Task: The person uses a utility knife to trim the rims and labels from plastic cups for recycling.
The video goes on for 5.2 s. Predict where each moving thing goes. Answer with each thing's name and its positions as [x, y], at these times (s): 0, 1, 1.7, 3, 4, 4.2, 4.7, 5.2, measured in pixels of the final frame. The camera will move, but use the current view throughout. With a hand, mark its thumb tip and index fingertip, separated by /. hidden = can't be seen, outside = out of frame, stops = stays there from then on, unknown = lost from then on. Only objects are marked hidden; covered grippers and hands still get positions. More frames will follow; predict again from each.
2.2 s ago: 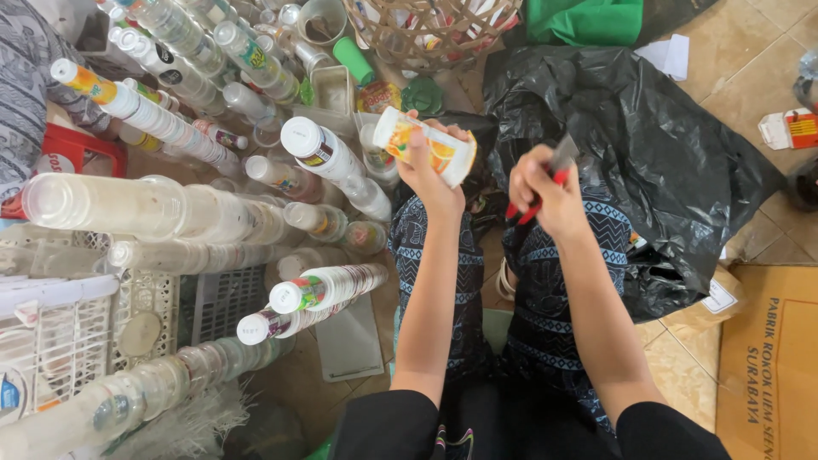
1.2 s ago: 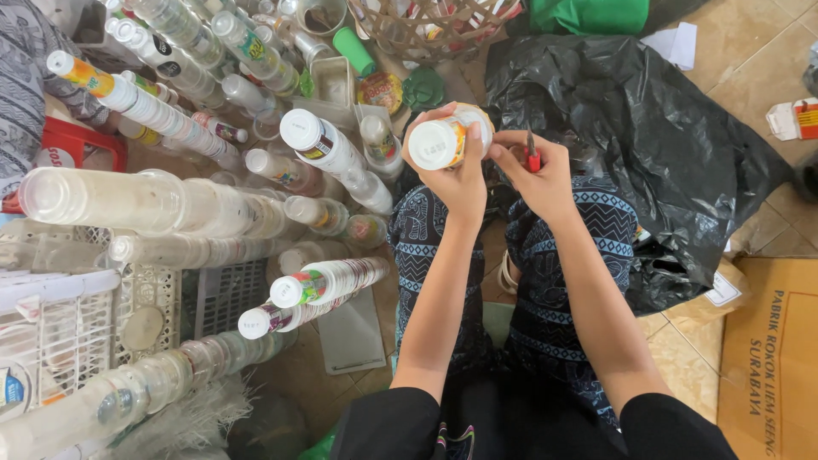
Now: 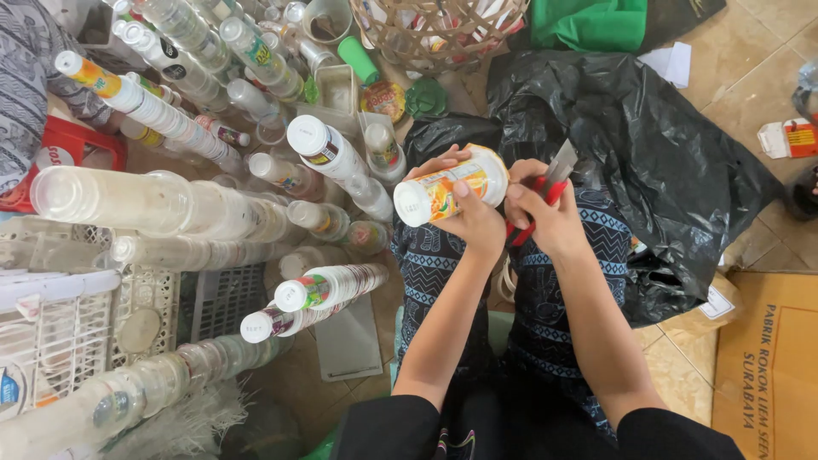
white plastic cup with orange label: [450, 188] [443, 164] [455, 171] [452, 178] [456, 185] [449, 181] [436, 172] [448, 173]
red utility knife: [542, 194] [543, 199] [526, 196] [522, 185] [518, 187] [518, 197] [508, 203] [516, 195]
thin trimmed strip of cup rim: hidden hidden hidden hidden [519, 161] [522, 178] hidden hidden
left hand: [462, 179]/[422, 163] [449, 158]/[399, 134] [473, 149]/[431, 146] [467, 157]/[424, 147] [484, 172]/[434, 150] [479, 175]/[427, 146] [416, 176]/[410, 137] [470, 157]/[433, 133]
right hand: [511, 188]/[513, 182] [508, 194]/[516, 189] [499, 195]/[522, 192] [501, 183]/[517, 187] [509, 185]/[525, 198] [501, 200]/[509, 192] [481, 206]/[508, 196] [492, 199]/[509, 191]

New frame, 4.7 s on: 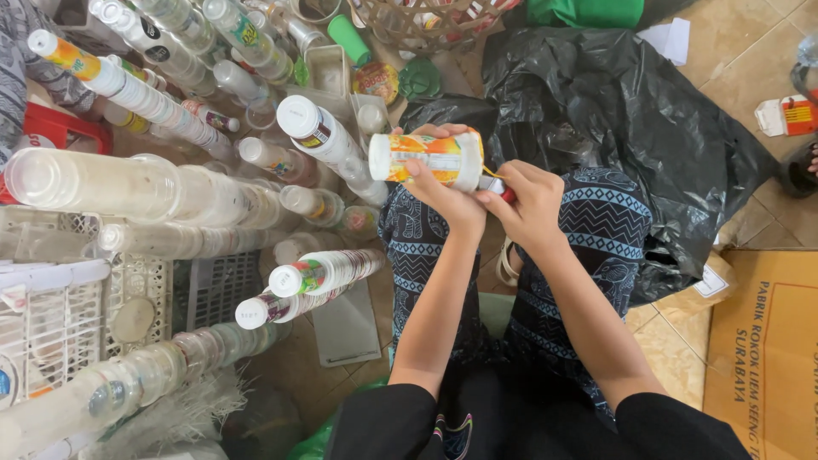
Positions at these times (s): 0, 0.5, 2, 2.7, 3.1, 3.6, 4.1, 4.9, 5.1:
white plastic cup with orange label: [427, 160] [438, 161] [431, 150] [438, 147] [447, 150] [464, 156] [464, 152] [450, 142] [454, 147]
red utility knife: [501, 190] [508, 183] [500, 185] [499, 172] [502, 164] [515, 156] [520, 162] [511, 183] [511, 161]
thin trimmed strip of cup rim: hidden hidden hidden [501, 191] [516, 184] [527, 149] [538, 114] [511, 211] [537, 118]
left hand: [405, 164]/[399, 124] [460, 144]/[423, 120] [427, 159]/[417, 130] [439, 156]/[421, 127] [451, 157]/[429, 130] [489, 143]/[447, 135] [488, 144]/[469, 122] [438, 152]/[432, 112] [450, 157]/[431, 126]
right hand: [473, 195]/[501, 183] [484, 187]/[501, 178] [473, 184]/[492, 175] [488, 170]/[501, 178] [494, 160]/[507, 179] [514, 157]/[517, 178] [519, 160]/[521, 188] [485, 181]/[508, 179] [496, 160]/[511, 170]

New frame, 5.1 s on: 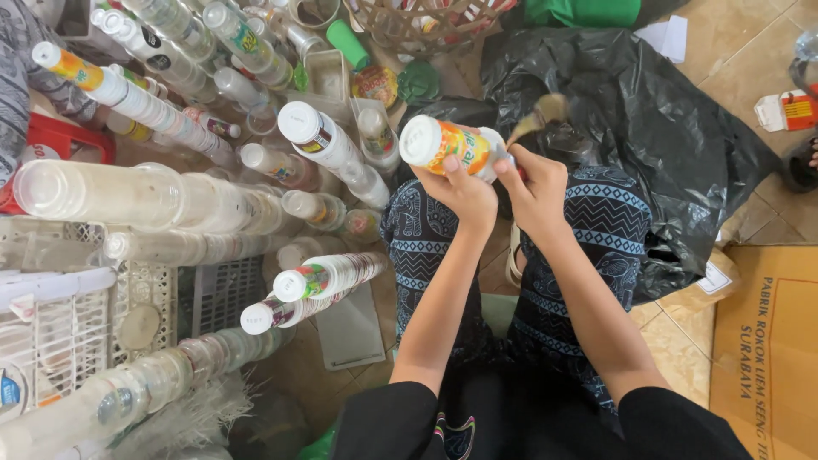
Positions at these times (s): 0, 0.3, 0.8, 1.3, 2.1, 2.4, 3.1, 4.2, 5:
white plastic cup with orange label: [452, 148] [448, 145] [438, 142] [443, 147] [449, 145] [452, 144] [442, 141] [414, 157] [428, 155]
red utility knife: [510, 161] [503, 169] [493, 170] [494, 158] [499, 148] [511, 151] [529, 169] [521, 140] [499, 174]
thin trimmed strip of cup rim: [534, 118] [508, 206] [499, 191] [508, 190] hidden hidden [482, 192] hidden hidden
left hand: [449, 158]/[430, 128] [464, 132]/[430, 121] [448, 126]/[421, 119] [451, 131]/[412, 120] [460, 131]/[423, 116] [465, 129]/[430, 110] [463, 133]/[434, 108] [446, 158]/[393, 121] [438, 140]/[407, 123]
right hand: [495, 159]/[510, 169] [490, 170]/[498, 171] [481, 170]/[499, 186] [487, 159]/[498, 177] [498, 151]/[503, 173] [521, 135]/[505, 162] [491, 169]/[491, 176] [492, 126]/[495, 124] [484, 177]/[501, 174]

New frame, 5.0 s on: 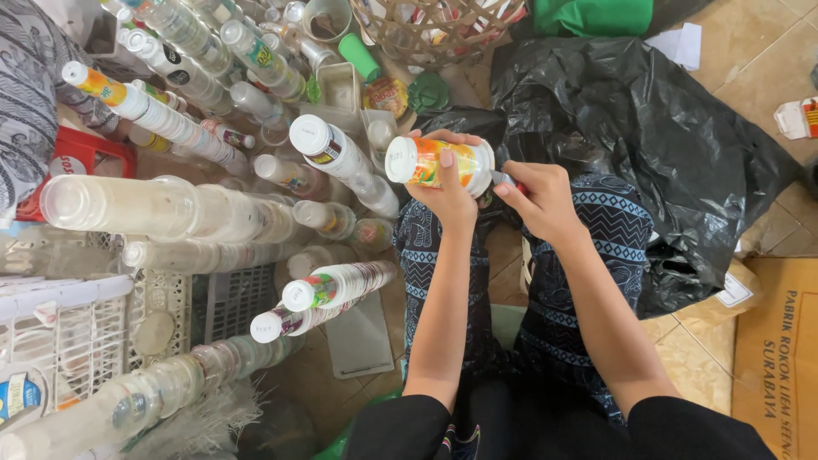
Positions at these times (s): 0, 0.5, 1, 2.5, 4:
white plastic cup with orange label: [438, 164] [437, 167] [449, 157] [459, 144] [490, 116]
red utility knife: [510, 183] [503, 178] [532, 154] [530, 177] [590, 179]
left hand: [449, 149]/[419, 132] [449, 151]/[419, 134] [453, 143]/[426, 119] [454, 132]/[458, 119] [463, 108]/[489, 84]
right hand: [494, 186]/[511, 183] [494, 182]/[513, 186] [541, 134]/[525, 163] [512, 149]/[514, 167] [592, 149]/[589, 144]

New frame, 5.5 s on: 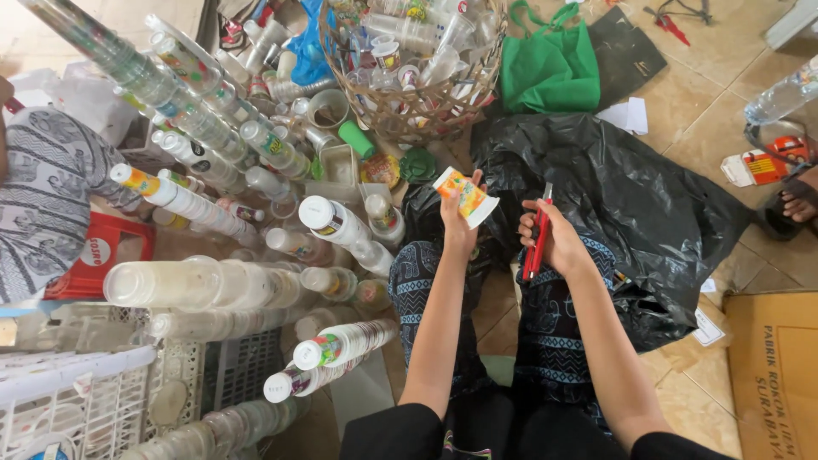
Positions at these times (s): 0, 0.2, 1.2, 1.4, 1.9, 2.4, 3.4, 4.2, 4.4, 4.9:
white plastic cup with orange label: [465, 197] [477, 196] [476, 198] [471, 184] [449, 215] [439, 301] [429, 330] [435, 291] [437, 295] [436, 278]
red utility knife: [538, 233] [532, 233] [531, 234] [542, 236] [553, 239] [523, 300] [514, 338] [499, 308] stops
left hand: [456, 187]/[460, 177] [465, 187]/[478, 179] [460, 183]/[474, 174] [451, 174]/[478, 167] [476, 219]/[420, 185] [488, 308]/[411, 267] [444, 324]/[387, 290] [451, 276]/[397, 256] [455, 279]/[400, 265] [457, 263]/[407, 247]
right hand: [540, 201]/[525, 205] [532, 200]/[517, 202] [541, 195]/[514, 199] [555, 198]/[527, 190] [574, 219]/[567, 164] [520, 316]/[519, 248] [501, 352]/[492, 317] [497, 319]/[482, 296] [506, 301]/[479, 282] [512, 293]/[479, 282]

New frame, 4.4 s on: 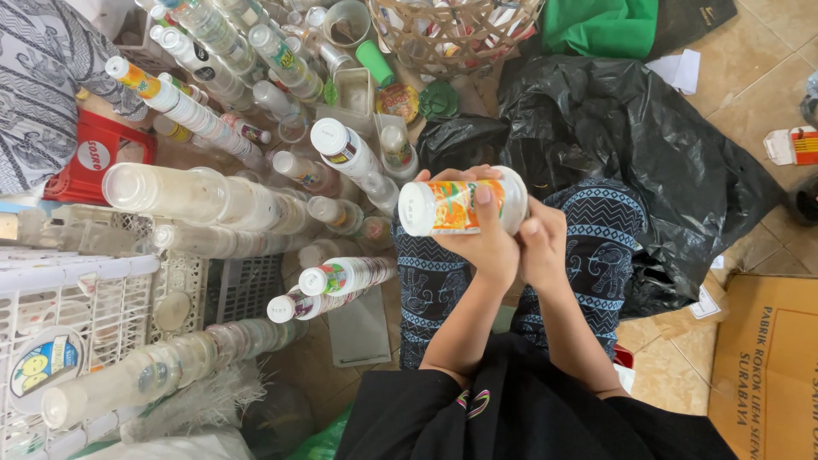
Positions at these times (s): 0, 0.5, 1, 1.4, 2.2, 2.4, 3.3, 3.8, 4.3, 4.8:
white plastic cup with orange label: [461, 206] [462, 190] [440, 191] [448, 162] [499, 178] [501, 177] [476, 182] [497, 190] [495, 179] [478, 177]
red utility knife: [521, 232] [521, 237] [504, 220] [545, 207] [541, 231] [546, 227] [588, 212] [580, 168] [542, 216] [606, 158]
left hand: [485, 187]/[426, 171] [488, 175]/[435, 155] [458, 177]/[411, 159] [423, 166]/[446, 125] [486, 159]/[503, 131] [490, 156]/[504, 133] [459, 158]/[470, 147] [486, 163]/[496, 158] [471, 159]/[490, 156] [452, 160]/[466, 155]
right hand: [532, 220]/[502, 205] [537, 218]/[500, 209] [518, 181]/[484, 178] [577, 173]/[545, 197] [524, 236]/[543, 232] [529, 230]/[551, 231] [576, 210]/[579, 216] [574, 175]/[579, 195] [527, 220]/[533, 206] [600, 155]/[585, 188]

